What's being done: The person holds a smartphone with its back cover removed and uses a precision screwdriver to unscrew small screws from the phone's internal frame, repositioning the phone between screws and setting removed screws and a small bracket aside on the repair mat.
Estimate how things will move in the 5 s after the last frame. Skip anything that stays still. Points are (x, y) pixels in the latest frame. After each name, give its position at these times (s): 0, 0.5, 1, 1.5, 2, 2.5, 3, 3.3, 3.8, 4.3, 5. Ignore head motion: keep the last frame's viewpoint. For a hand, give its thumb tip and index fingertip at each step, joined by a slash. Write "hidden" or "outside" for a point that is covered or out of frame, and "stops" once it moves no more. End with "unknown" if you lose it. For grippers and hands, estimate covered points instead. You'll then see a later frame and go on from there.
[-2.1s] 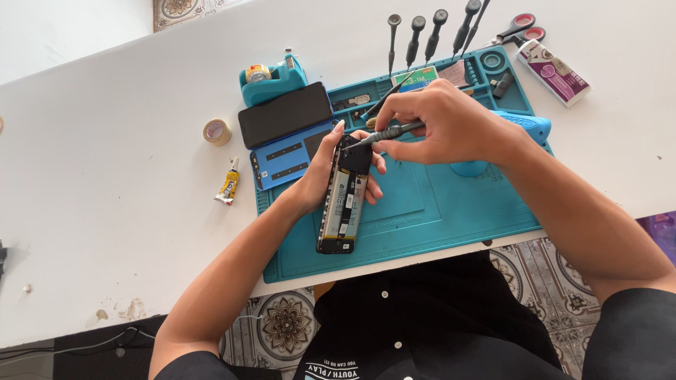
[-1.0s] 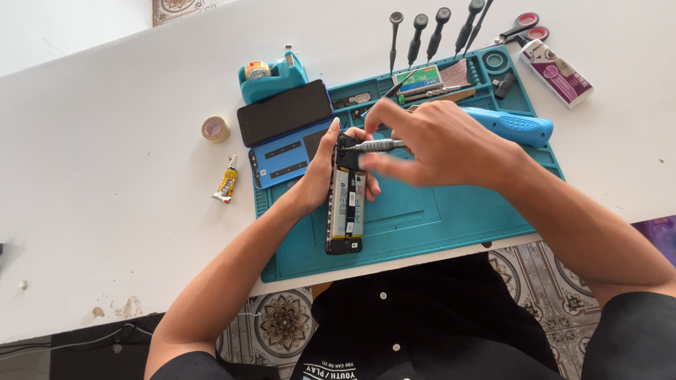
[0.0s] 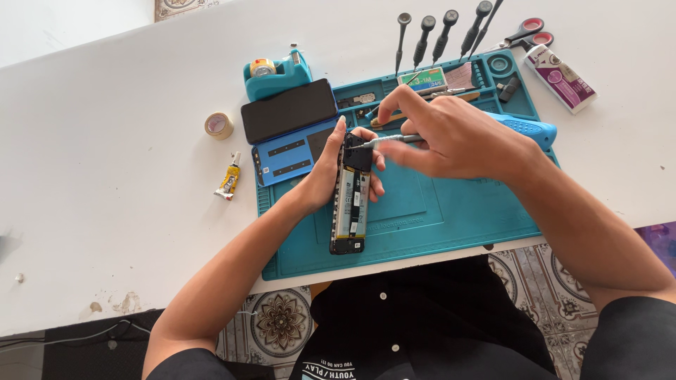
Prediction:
gray precision screwdriver: (391, 140) (390, 141) (420, 138) (425, 136) (428, 133) (426, 133) (424, 136) (425, 135) (430, 118) (405, 125) (396, 148)
left hand: (336, 121)/(374, 143) (336, 121)/(373, 141) (340, 120)/(379, 145) (344, 120)/(381, 144) (343, 122)/(382, 143) (342, 122)/(383, 145) (342, 122)/(381, 144) (342, 123)/(381, 144) (342, 120)/(381, 144) (336, 117)/(385, 131) (338, 119)/(377, 139)
right hand: (388, 160)/(385, 112) (394, 162)/(383, 127) (413, 153)/(418, 139) (413, 151)/(423, 139) (418, 148)/(427, 135) (417, 144)/(429, 134) (414, 140)/(433, 135) (414, 136)/(436, 134) (419, 120)/(433, 117) (399, 135)/(403, 124) (378, 158)/(403, 151)

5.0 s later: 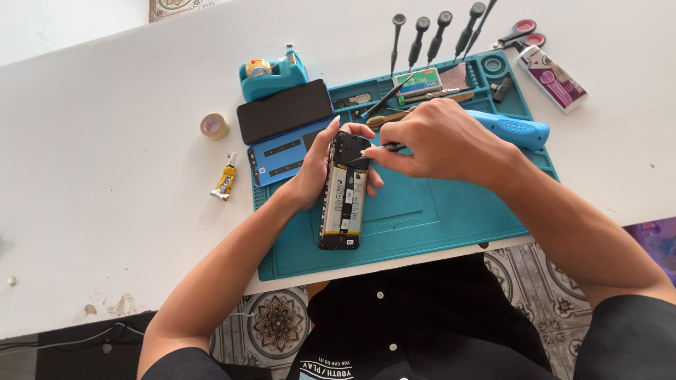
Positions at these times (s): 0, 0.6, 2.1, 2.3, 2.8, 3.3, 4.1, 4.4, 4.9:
gray precision screwdriver: (392, 148) (389, 149) (386, 161) (381, 152) (388, 145) (382, 152) (386, 154) (376, 158) (383, 153)
right hand: (374, 158)/(399, 151) (374, 164)/(376, 138) (378, 154)/(376, 150) (375, 144)/(375, 141) (380, 135)/(380, 136) (374, 141)/(374, 140) (375, 165)/(398, 154) (377, 170)/(360, 143) (381, 170)/(372, 122)

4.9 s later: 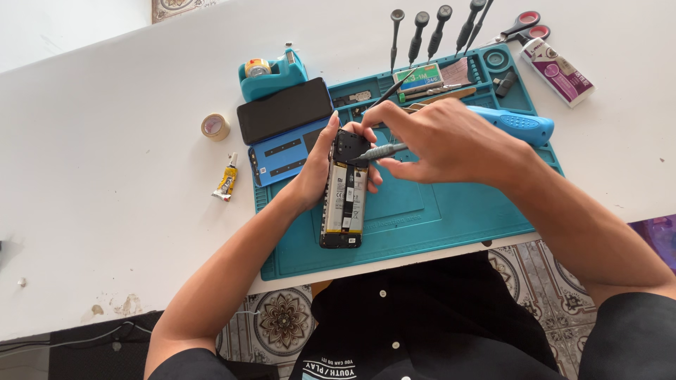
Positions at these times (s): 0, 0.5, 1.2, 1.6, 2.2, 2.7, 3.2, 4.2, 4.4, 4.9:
gray precision screwdriver: (384, 151) (388, 148) (421, 136) (423, 135) (427, 132) (407, 123) (407, 126) (390, 138) (390, 140) (388, 146)
left hand: (332, 116)/(369, 144) (334, 116)/(371, 145) (339, 117)/(382, 139) (340, 117)/(381, 141) (340, 117)/(380, 142) (321, 114)/(383, 132) (322, 116)/(381, 133) (319, 117)/(379, 138) stops
right hand: (382, 168)/(373, 120) (394, 162)/(392, 142) (415, 153)/(426, 137) (416, 150)/(429, 134) (426, 148)/(427, 130) (404, 136)/(410, 125) (404, 140)/(411, 131) (385, 154)/(390, 137) (382, 155)/(392, 141) (380, 157)/(400, 146)

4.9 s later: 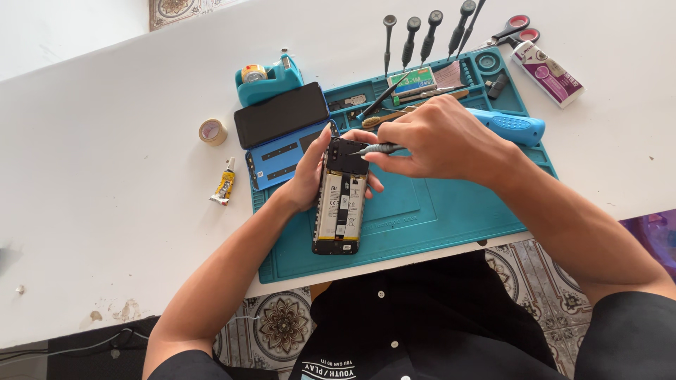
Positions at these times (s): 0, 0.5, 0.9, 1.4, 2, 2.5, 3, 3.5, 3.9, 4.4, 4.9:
opened smartphone with exposed battery: (341, 196) (343, 198) (343, 198) (344, 198) (345, 199) (345, 198) (347, 198) (367, 197) (381, 198) stops
gray precision screwdriver: (384, 149) (381, 151) (386, 144) (393, 139) (388, 141) (389, 140) (391, 144) (415, 160) (486, 155) (433, 156) (431, 157)
left hand: (326, 130)/(377, 143) (329, 132)/(370, 134) (330, 133)/(371, 137) (335, 131)/(373, 136) (336, 132)/(373, 137) (337, 130)/(374, 138) (344, 131)/(378, 138) (365, 125)/(397, 141) (380, 123)/(412, 136) (374, 124)/(412, 138) (373, 125)/(411, 136)
right hand: (377, 160)/(396, 148) (386, 159)/(373, 152) (378, 158)/(379, 137) (377, 159)/(387, 135) (381, 162)/(375, 106) (383, 157)/(381, 106) (393, 159)/(390, 122) (421, 164)/(418, 152) (500, 166)/(490, 152) (451, 158)/(438, 144) (449, 160)/(434, 146)

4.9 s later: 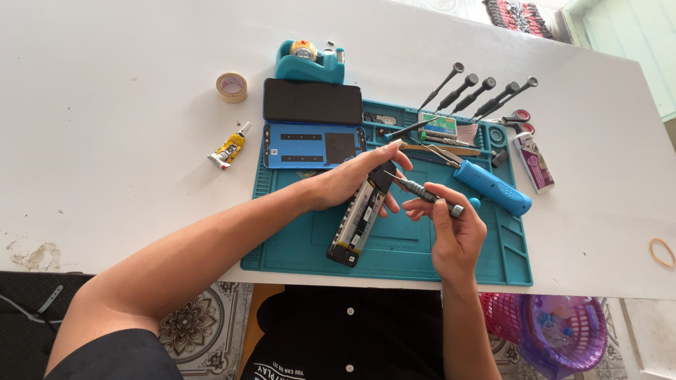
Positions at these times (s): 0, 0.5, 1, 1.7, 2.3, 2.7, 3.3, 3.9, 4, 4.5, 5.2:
opened smartphone with exposed battery: (361, 214) (362, 216) (363, 213) (360, 212) (358, 211) (352, 211) (345, 213) (348, 215) (347, 215) (348, 213) (347, 202)
gray precision screwdriver: (424, 193) (429, 183) (426, 184) (424, 183) (449, 200) (436, 215) (438, 207) (437, 207) (437, 207) (442, 216) (442, 212)
left hand: (389, 145)/(405, 168) (394, 146)/(405, 172) (395, 148)/(404, 170) (392, 148)/(401, 170) (390, 145)/(399, 171) (390, 150)/(398, 169) (389, 161)/(397, 177) (391, 161)/(399, 175) (390, 161)/(399, 176) (385, 155)/(404, 170) (347, 112)/(419, 156)
right hand: (440, 202)/(429, 185) (439, 177)/(437, 175) (429, 178)/(434, 174) (420, 181)/(432, 160) (449, 194)/(455, 195) (435, 202)/(440, 211) (442, 196)/(444, 206) (437, 199)/(440, 206) (436, 199)/(440, 206) (445, 205)/(450, 214) (446, 203)/(452, 207)

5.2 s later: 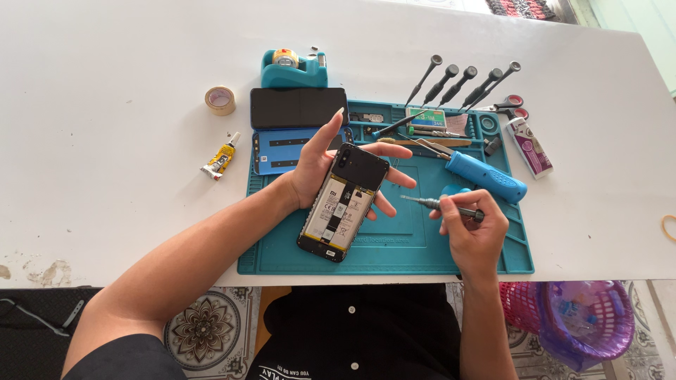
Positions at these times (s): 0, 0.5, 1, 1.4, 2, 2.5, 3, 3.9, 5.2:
gray precision screwdriver: (441, 206) (416, 204) (409, 202) (407, 197) (404, 196) (405, 193) (408, 191) (426, 203) (438, 193)
left hand: (335, 114)/(411, 151) (357, 138)/(403, 157) (370, 152)/(397, 155) (377, 160)/(394, 155) (380, 162)/(393, 161) (381, 158)/(393, 160) (379, 154)/(391, 160) (368, 149)/(395, 168) (378, 161)/(395, 175)
right hand: (445, 197)/(451, 200) (417, 205)/(424, 201) (408, 196)/(415, 201) (401, 196)/(412, 200) (399, 197)/(406, 180) (392, 200)/(406, 164) (394, 195)/(407, 169) (418, 206)/(428, 197) (430, 191)/(442, 186)

